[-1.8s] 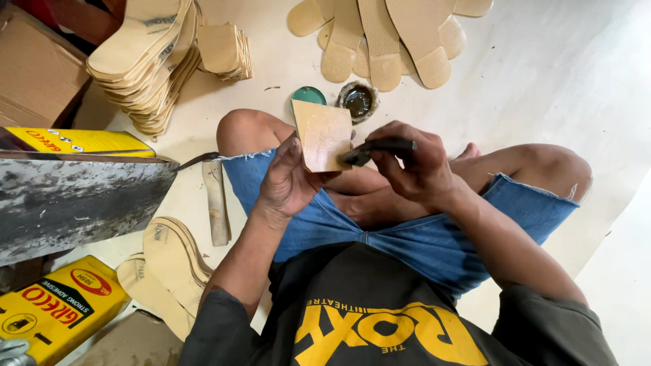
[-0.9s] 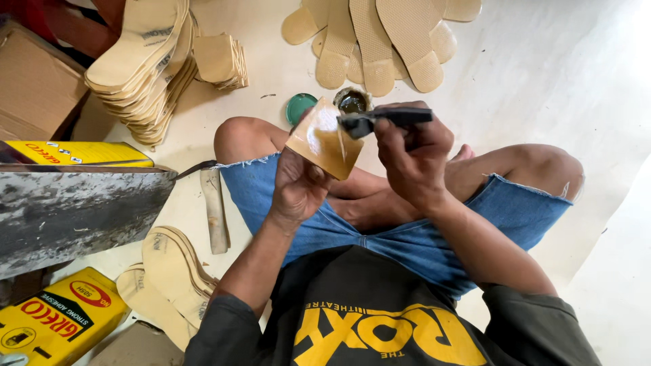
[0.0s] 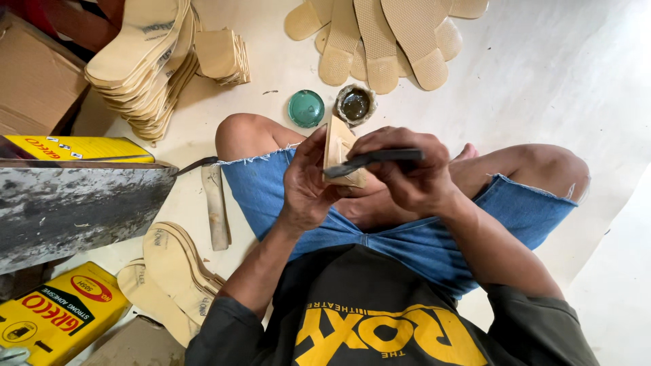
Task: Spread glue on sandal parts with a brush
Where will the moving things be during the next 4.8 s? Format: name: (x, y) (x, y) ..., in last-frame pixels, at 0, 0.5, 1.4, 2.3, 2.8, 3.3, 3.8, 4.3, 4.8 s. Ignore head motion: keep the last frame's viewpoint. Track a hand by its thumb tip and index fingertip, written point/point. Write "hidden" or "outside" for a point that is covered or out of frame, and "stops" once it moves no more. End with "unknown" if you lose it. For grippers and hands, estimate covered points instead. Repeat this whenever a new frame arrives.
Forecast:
black glue brush: (372, 159) (379, 169) (387, 135) (373, 168) (351, 105) (370, 122) (370, 129) (385, 110) (487, 61)
tan sandal heel piece: (342, 150) (339, 151) (344, 158) (322, 137) (290, 140) (302, 139) (319, 149) (336, 154) (347, 122)
left hand: (353, 191)/(322, 129) (345, 187)/(324, 127) (330, 169)/(338, 146) (311, 150)/(314, 125) (275, 147)/(286, 131) (275, 141)/(295, 133) (295, 152)/(314, 134) (312, 156)/(329, 134) (324, 129)/(336, 96)
right hand: (362, 161)/(360, 149) (370, 167)/(366, 162) (387, 138)/(380, 133) (368, 164)/(359, 163) (353, 113)/(359, 107) (374, 123)/(372, 128) (373, 124)/(369, 124) (391, 105)/(388, 104) (488, 56)/(488, 50)

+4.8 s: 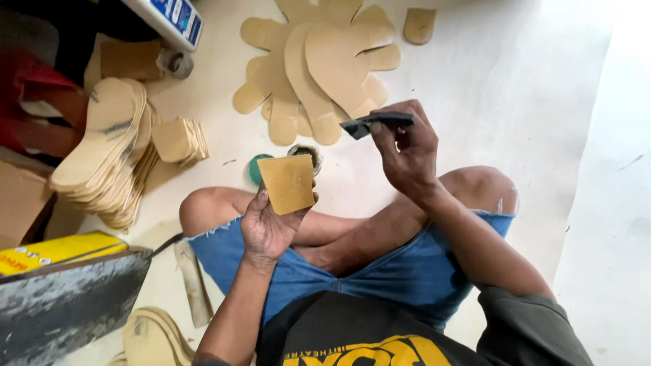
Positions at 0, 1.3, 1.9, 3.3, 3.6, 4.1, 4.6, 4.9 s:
black glue brush: (376, 121) (429, 108) (435, 104) (289, 141) (312, 154) (317, 171) (278, 219) (294, 168)
tan sandal heel piece: (288, 183) (451, 27) (445, 40) stops
tan sandal heel piece: hidden hidden hidden (142, 190) (198, 205) (262, 194) (279, 198) (280, 209)
left hand: (268, 194)/(274, 163) (442, 19)/(449, 25) (443, 59)/(421, 52) (134, 188)/(128, 175) (171, 212)/(186, 183) (234, 197)/(258, 178) (249, 198)/(276, 177) (249, 211)/(272, 182)
right hand: (376, 118)/(375, 113) (428, 122)/(432, 100) (433, 109)/(435, 95) (290, 144)/(291, 142) (313, 161)/(318, 159) (317, 172)/(309, 164) (274, 217)/(268, 215) (300, 164)/(299, 163)

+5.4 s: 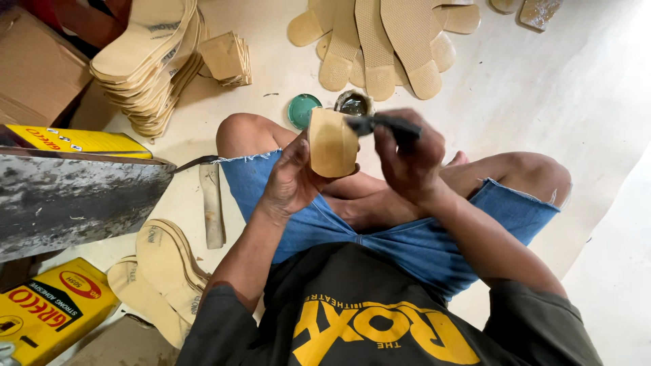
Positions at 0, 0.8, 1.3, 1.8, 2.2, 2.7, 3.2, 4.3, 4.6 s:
black glue brush: (382, 124) (396, 96) (404, 105) (372, 118) (383, 161) (384, 124) (380, 131) (381, 137) (392, 118)
tan sandal heel piece: (333, 142) (331, 145) (335, 138) (343, 143) (339, 136) (341, 138) (333, 132) (334, 129) (351, 139)
left hand: (306, 142)/(327, 115) (303, 149)/(324, 128) (309, 144)/(330, 112) (324, 140)/(340, 116) (319, 135)/(335, 121) (315, 130)/(338, 125) (309, 127)/(332, 122) (330, 159)/(310, 105) (362, 175)/(331, 118)
right hand: (383, 122)/(379, 118) (397, 96)/(394, 93) (402, 105)/(393, 107) (367, 117)/(363, 108) (380, 162)/(366, 156) (386, 122)/(381, 121) (377, 126)/(373, 125) (380, 132)/(378, 138) (394, 118)/(390, 131)

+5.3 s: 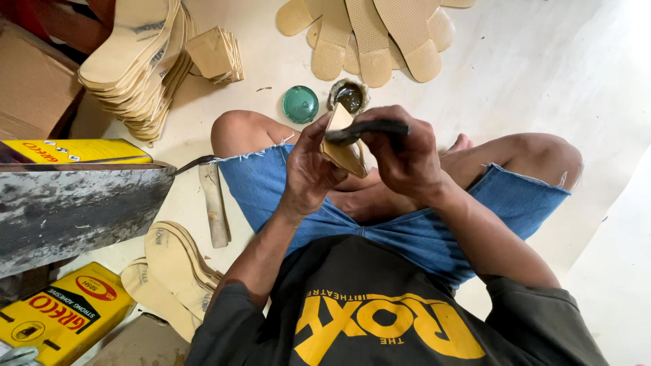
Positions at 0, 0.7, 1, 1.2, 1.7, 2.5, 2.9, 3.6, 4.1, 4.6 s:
black glue brush: (366, 128) (388, 123) (390, 159) (382, 135) (397, 125) (548, 36) (636, 19) (614, 4) (563, 12) (407, 81)
tan sandal heel piece: (344, 142) (349, 155) (342, 144) (344, 142) (332, 134) (354, 91) (448, 48) (503, 4) (494, 7) (494, 7)
left hand: (349, 171)/(328, 114) (335, 170)/(343, 136) (325, 158)/(339, 127) (325, 147)/(341, 125) (308, 140)/(324, 120) (329, 91)/(349, 77) (422, 36)/(435, 40) outside/(475, 6) (402, 38)/(395, 25) (230, 55)/(199, 42)
right hand: (362, 127)/(355, 117) (388, 124)/(378, 121) (380, 157)/(367, 149) (384, 132)/(371, 126) (397, 120)/(390, 121) (547, 37)/(541, 33) (638, 18)/(627, 29) (614, 9)/(602, 18) (563, 11)/(562, 7) (408, 83)/(403, 76)

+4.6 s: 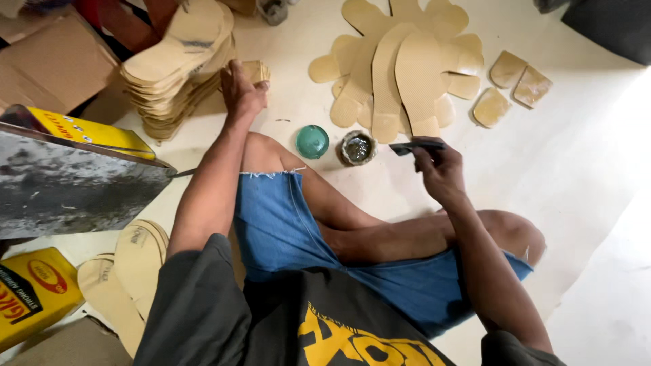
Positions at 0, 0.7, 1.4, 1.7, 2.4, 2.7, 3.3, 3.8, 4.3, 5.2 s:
black glue brush: (416, 146) (373, 129) (389, 158) (362, 169) (358, 195) (387, 164) (357, 197) (374, 173) (368, 192) (373, 203)
tan sandal heel piece: (250, 73) (264, 150) (321, 162) (338, 172) (340, 175) (336, 176) (328, 170) (325, 172) (329, 170) (333, 168)
left hand: (264, 84)/(241, 67) (245, 137)/(261, 120) (297, 149)/(326, 144) (314, 157)/(339, 146) (316, 167)/(337, 159) (314, 169)/(337, 157) (308, 172)/(331, 157) (300, 174)/(322, 157) (307, 177)/(324, 160) (315, 164)/(335, 155)
right hand: (417, 148)/(414, 141) (370, 129)/(369, 125) (385, 160)/(378, 155) (360, 169)/(360, 162) (353, 189)/(355, 186) (386, 158)/(385, 159) (352, 193)/(350, 185) (373, 168)/(370, 165) (360, 185)/(357, 184) (368, 199)/(366, 199)

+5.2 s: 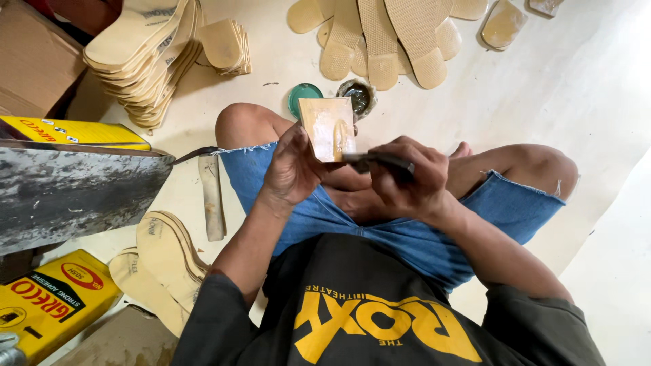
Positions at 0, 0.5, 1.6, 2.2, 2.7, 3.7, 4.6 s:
black glue brush: (376, 161) (374, 160) (383, 155) (374, 143) (353, 97) (384, 114) (369, 127)
tan sandal heel piece: (328, 128) (335, 133) (325, 123) (321, 116) (281, 125) (323, 125) (343, 137)
left hand: (306, 128)/(328, 113) (315, 129)/(335, 118) (300, 120)/(326, 110) (307, 131)/(305, 96) (273, 138)/(265, 112) (325, 159)/(297, 98) (349, 168)/(324, 110)
right hand: (370, 157)/(368, 157) (364, 160)/(354, 154) (375, 151)/(374, 149) (372, 142)/(365, 144) (353, 103)/(360, 101) (386, 115)/(382, 124) (371, 123)/(364, 118)

